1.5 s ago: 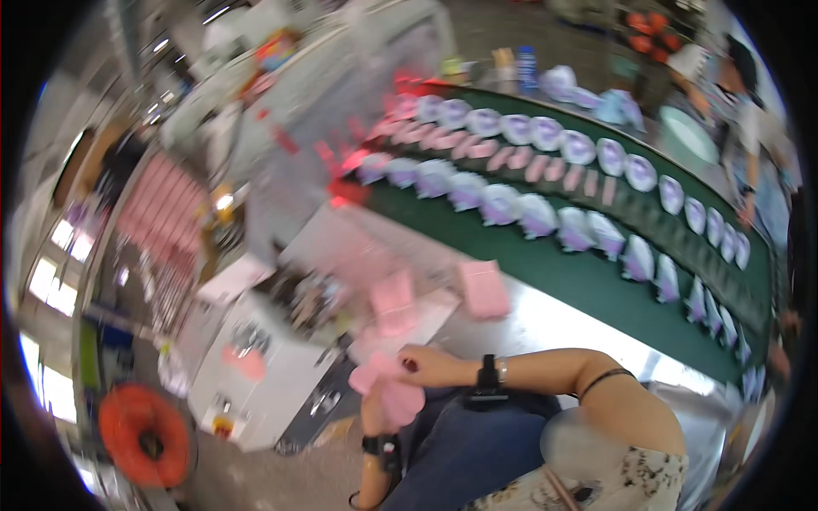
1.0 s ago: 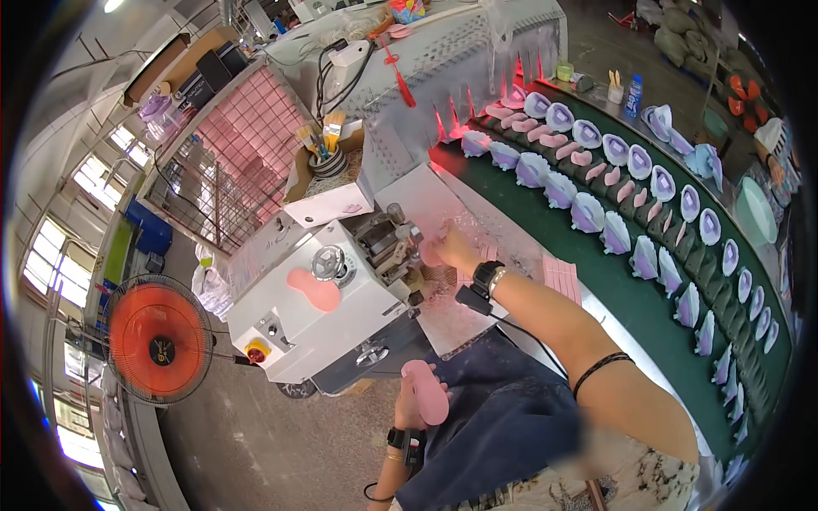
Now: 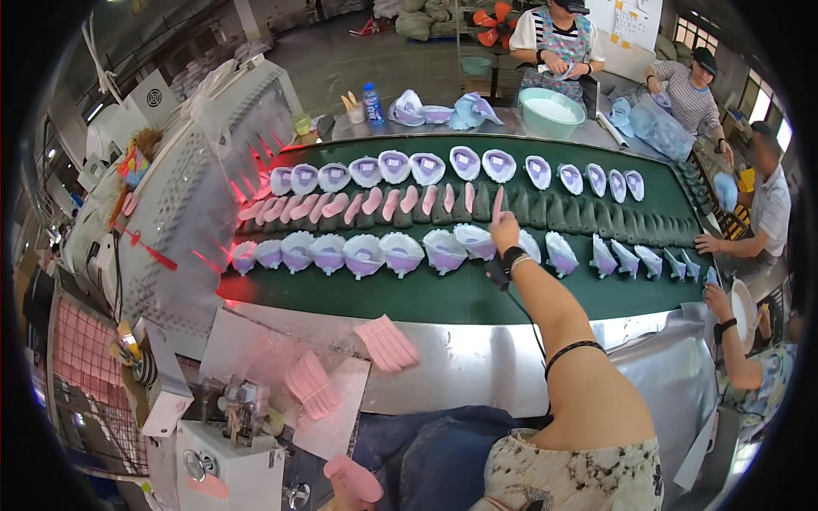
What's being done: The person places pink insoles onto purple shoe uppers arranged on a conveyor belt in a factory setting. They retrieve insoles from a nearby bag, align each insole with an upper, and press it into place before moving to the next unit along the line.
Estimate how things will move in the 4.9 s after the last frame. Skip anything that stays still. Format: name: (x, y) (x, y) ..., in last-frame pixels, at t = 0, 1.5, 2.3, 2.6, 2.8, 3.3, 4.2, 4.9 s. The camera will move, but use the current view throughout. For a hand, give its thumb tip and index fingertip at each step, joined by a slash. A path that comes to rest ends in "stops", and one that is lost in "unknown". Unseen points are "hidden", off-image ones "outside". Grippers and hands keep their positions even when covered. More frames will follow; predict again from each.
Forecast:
pink insole: (498, 202) (480, 196) stops
pink insole: hidden (240, 379) (517, 199) (502, 199) stops
pink insole: hidden hidden hidden hidden (352, 465) (272, 387) (511, 207) (523, 200)
small stack of pink insoles: (354, 478) (354, 500) (367, 469) (366, 476) (361, 484) (375, 506) (380, 484) (374, 487)
left hand: (361, 470)/(356, 470) (336, 493)/(346, 481) (350, 468)/(358, 459) (354, 470)/(358, 462) (347, 476)/(352, 467) (347, 504)/(363, 485) (365, 475)/(371, 483) (356, 476)/(360, 465)
right hand: (487, 223)/(490, 220) (257, 374)/(263, 366) (503, 217)/(503, 211) (372, 363)/(378, 367) (354, 450)/(363, 446) (284, 382)/(282, 368) (504, 226)/(507, 222) (375, 473)/(374, 464)

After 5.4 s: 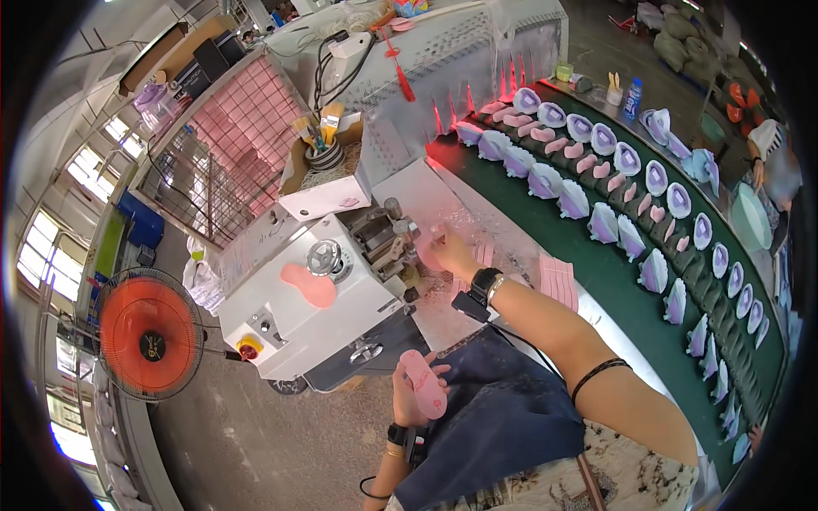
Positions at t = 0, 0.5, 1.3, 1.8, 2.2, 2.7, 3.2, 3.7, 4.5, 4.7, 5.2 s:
pink insole: (429, 249) (431, 222) (702, 257) stops
pink insole: hidden hidden hidden (446, 348) (440, 257) (453, 215) (700, 268) stops
pink insole: hidden hidden hidden hidden (430, 402) (430, 405) (468, 395) (484, 394) (456, 249) (464, 256) (641, 234)
small stack of pink insoles: (424, 383) (418, 389) (445, 375) (437, 381) hidden hidden hidden hidden hidden hidden hidden
left hand: (399, 363)/(432, 355) (397, 368)/(426, 365) (446, 364)/(447, 371) (414, 358)/(436, 358) (409, 379)/(433, 379) (392, 383)/(428, 382) (458, 378)/(454, 384) (450, 370)/(458, 369) (443, 406)/(435, 395) (438, 411)/(428, 395) (461, 406)/(457, 395)
right hand: (432, 244)/(433, 233) (419, 223)/(425, 227) (677, 259)/(681, 253) (450, 346)/(452, 342) (439, 243)/(445, 237) (441, 223)/(445, 227) (686, 277)/(690, 276) (542, 307)/(541, 310) (465, 247)/(467, 235) (449, 256)/(451, 250) (612, 246)/(614, 245)

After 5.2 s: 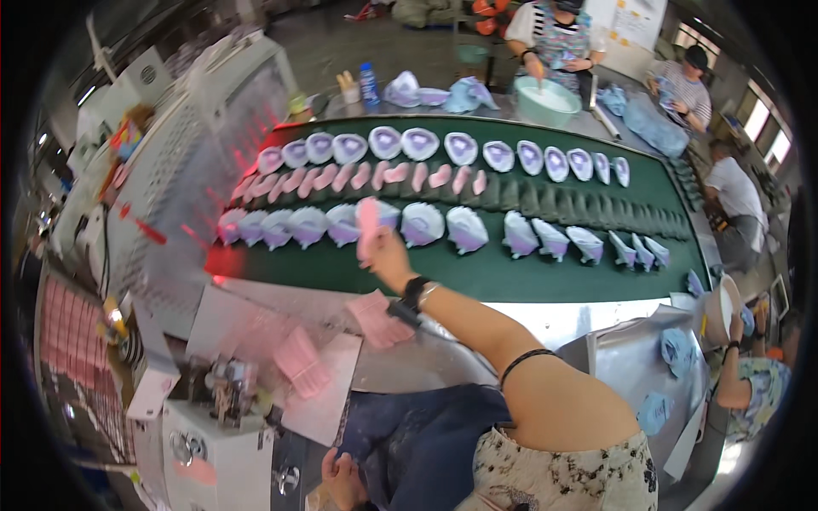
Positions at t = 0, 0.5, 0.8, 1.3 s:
pink insole: (368, 227) (503, 182) (495, 188) (495, 188)
banded bundle of pink insoles: (378, 318) (378, 318) (387, 317) (366, 357)
left hand: (350, 459)/(341, 452) (350, 407)/(344, 398) (368, 353)/(369, 349) (363, 355)/(353, 358)
right hand: (371, 243)/(373, 240) (487, 195)/(489, 192) (401, 311)/(409, 309) (390, 358)/(384, 335)

